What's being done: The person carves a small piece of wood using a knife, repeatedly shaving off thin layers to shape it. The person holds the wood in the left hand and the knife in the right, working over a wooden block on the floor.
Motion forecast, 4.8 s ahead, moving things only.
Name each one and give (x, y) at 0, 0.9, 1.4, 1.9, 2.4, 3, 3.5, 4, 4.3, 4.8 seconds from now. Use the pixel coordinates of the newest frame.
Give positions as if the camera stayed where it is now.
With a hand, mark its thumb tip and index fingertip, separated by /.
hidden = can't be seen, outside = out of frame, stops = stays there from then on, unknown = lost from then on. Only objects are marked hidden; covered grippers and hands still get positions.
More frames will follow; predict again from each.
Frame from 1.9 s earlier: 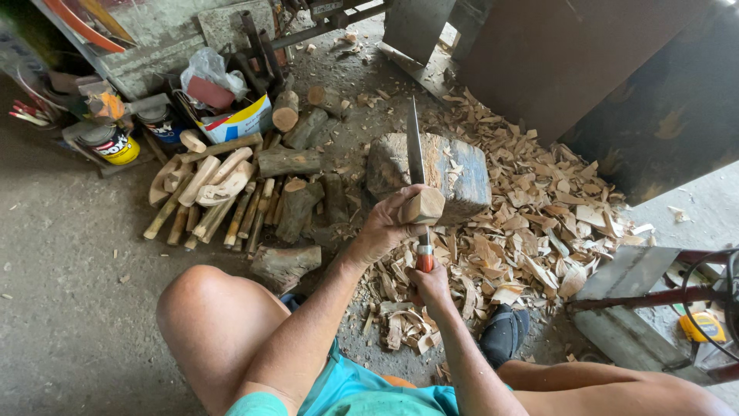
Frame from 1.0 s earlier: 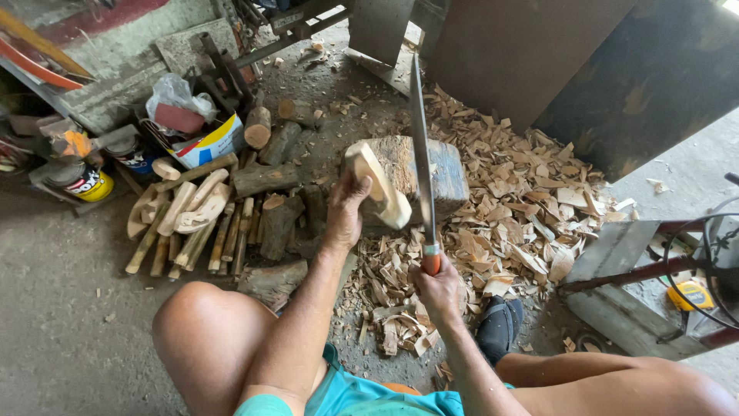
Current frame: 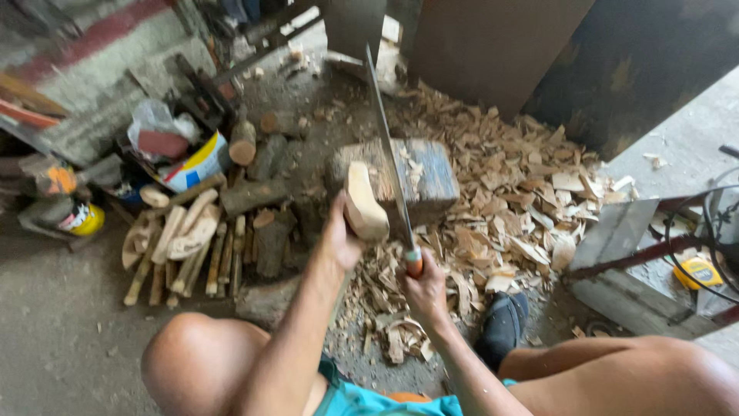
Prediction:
pale carved piece of wood: (364, 203) (361, 209) (360, 216) (360, 218) (358, 208) (364, 214) (361, 206) (359, 198) (362, 212) (370, 194)
long knife with orange handle: (393, 171) (364, 158) (379, 160) (367, 168) (387, 155) (397, 153) (388, 173) (386, 174) (387, 179) (390, 183)
left hand: (344, 183)/(367, 185) (353, 201)/(344, 185) (355, 203)/(351, 188) (352, 210)/(344, 191) (357, 204)/(348, 184) (360, 214)/(354, 194) (360, 206)/(353, 185) (357, 201)/(350, 182) (350, 204)/(348, 196) (374, 225)/(365, 182)

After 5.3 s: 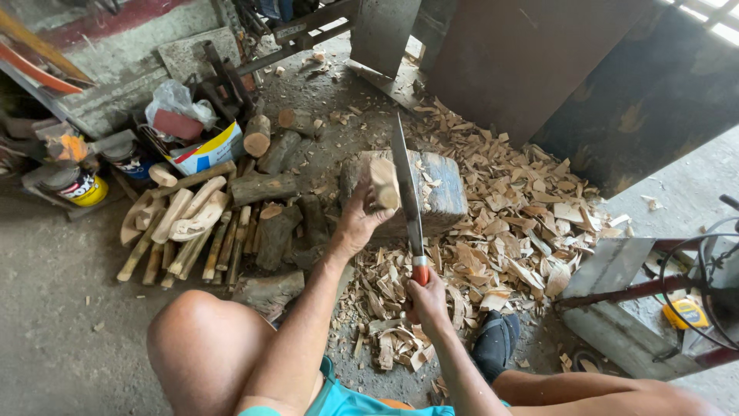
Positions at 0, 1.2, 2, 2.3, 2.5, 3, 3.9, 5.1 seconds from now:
pale carved piece of wood: (383, 186) (384, 171) (384, 183) (385, 177) (390, 173) (389, 179) (384, 173) (379, 172)
long knife with orange handle: (410, 202) (391, 176) (452, 148) (404, 182) (448, 141) (428, 160) (419, 153) (515, 169)
left hand: (393, 212)/(380, 171) (364, 147)/(367, 153) (362, 155)/(362, 156) (365, 145)/(360, 139) (374, 145)/(372, 143) (373, 153)/(375, 156) (366, 136)/(371, 139) (362, 138)/(366, 144)
right hand: (405, 281)/(411, 275) (408, 272)/(409, 264) (422, 267)/(430, 268) (409, 274)/(414, 262) (417, 258)/(422, 258) (412, 265)/(416, 263) (414, 264)/(419, 260) (434, 262)/(440, 260)

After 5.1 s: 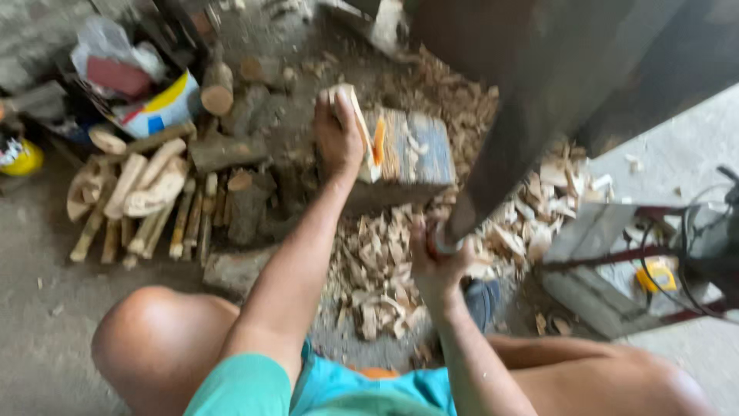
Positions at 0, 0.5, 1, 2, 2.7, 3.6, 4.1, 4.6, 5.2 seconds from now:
pale carved piece of wood: (361, 133) (360, 112) (357, 125) (359, 124) (353, 124) (354, 112) (362, 109) (358, 129) (330, 139)
long knife with orange handle: (514, 133) (431, 94) (384, 146) (391, 134) (390, 147) (376, 124) (386, 114) (404, 114) (374, 138)
left hand: (341, 93)/(345, 98) (342, 76)/(345, 79) (338, 79)/(342, 87) (337, 92)/(341, 93) (327, 87)/(335, 91) (341, 78)/(345, 82) (341, 74)/(344, 76) (333, 87)/(338, 88) (342, 141)/(317, 125)
right hand: (420, 234)/(427, 232) (411, 225)/(414, 217) (377, 244)/(385, 235) (390, 227)/(388, 225) (381, 238)/(387, 228) (387, 227)/(390, 223) (393, 216)/(395, 215) (394, 223)/(398, 218) (390, 211)/(401, 201)

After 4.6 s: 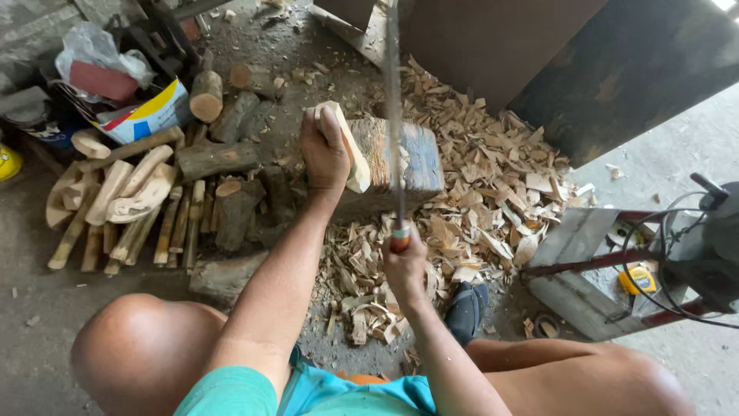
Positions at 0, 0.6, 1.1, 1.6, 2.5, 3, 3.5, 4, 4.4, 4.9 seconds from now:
pale carved piece of wood: (350, 147) (323, 156) (317, 193) (320, 208) (345, 216) (354, 207) (360, 207) (352, 214) stops
long knife with orange handle: (395, 133) (366, 158) (347, 179) (325, 195) (330, 234) stops
left hand: (327, 107)/(331, 108) (335, 158)/(310, 143) (293, 182)/(316, 165) (290, 188)/(327, 181) (318, 190)/(350, 183) (336, 219)/(342, 176) (348, 231)/(349, 186) (337, 230)/(336, 184) (322, 216)/(345, 182) (323, 212)/(376, 213)
right hand: (385, 238)/(390, 233) (382, 227)/(393, 217) (376, 224)/(390, 211) (374, 226)/(379, 211) (351, 276)/(355, 231) (370, 263)/(384, 223) (385, 253)/(405, 225) (385, 256)/(408, 227) (367, 269)/(393, 255) (355, 277)/(377, 259)

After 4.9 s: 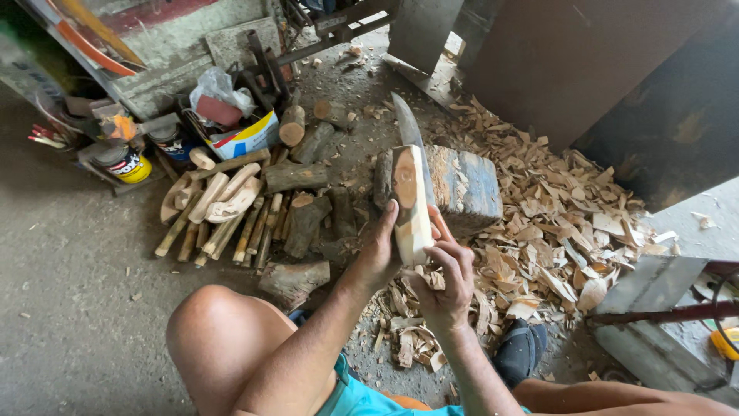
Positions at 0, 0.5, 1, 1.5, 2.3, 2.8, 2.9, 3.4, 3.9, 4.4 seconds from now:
pale carved piece of wood: (411, 205) (410, 216) (410, 209) (419, 169) (421, 190) (422, 193) (422, 195) (417, 183) (418, 194) (419, 192)
long knife with orange handle: (424, 169) (424, 169) (443, 183) (534, 127) (423, 110) (414, 118) (414, 122) (417, 129) (417, 101) (401, 106)
left hand: (386, 200)/(432, 209) (387, 205)/(426, 220) (401, 197)/(419, 206) (432, 197)/(422, 166) (439, 203)/(420, 173) (442, 208)/(422, 177) (440, 209)/(423, 176) (423, 192)/(418, 175) (432, 206)/(413, 174) (432, 206)/(416, 174)
right hand: (409, 266)/(430, 250) (433, 241)/(451, 210) (433, 268)/(439, 255) (460, 262)/(468, 262) (437, 260)/(447, 260) (438, 262)/(446, 261) (437, 262)/(447, 262) (444, 260)/(452, 256) (451, 264)/(462, 268) (445, 263)/(454, 266)

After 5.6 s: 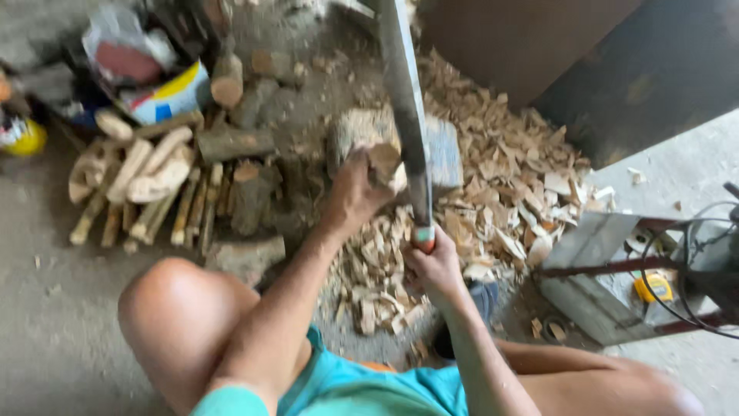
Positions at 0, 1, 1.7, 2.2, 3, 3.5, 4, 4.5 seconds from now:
pale carved piece of wood: (387, 165) (392, 178) (391, 166) (388, 158) (375, 212) (372, 225) (373, 211) (373, 208)
long knife with orange handle: (410, 127) (478, 137) (402, 132) (410, 129) (423, 153) (376, 167) (446, 149) (386, 152)
left hand: (400, 193)/(394, 162) (403, 191)/(387, 159) (400, 186)/(389, 158) (400, 177)/(391, 154) (369, 184)/(379, 201) (366, 189)/(383, 199) (365, 182)/(377, 186) (369, 189)/(379, 194)
right hand: (406, 251)/(416, 246) (435, 248)/(443, 249) (417, 251)/(418, 241) (396, 243)/(402, 232) (419, 266)/(429, 270) (403, 267)/(405, 256) (418, 253)/(426, 243) (402, 266)/(405, 261)

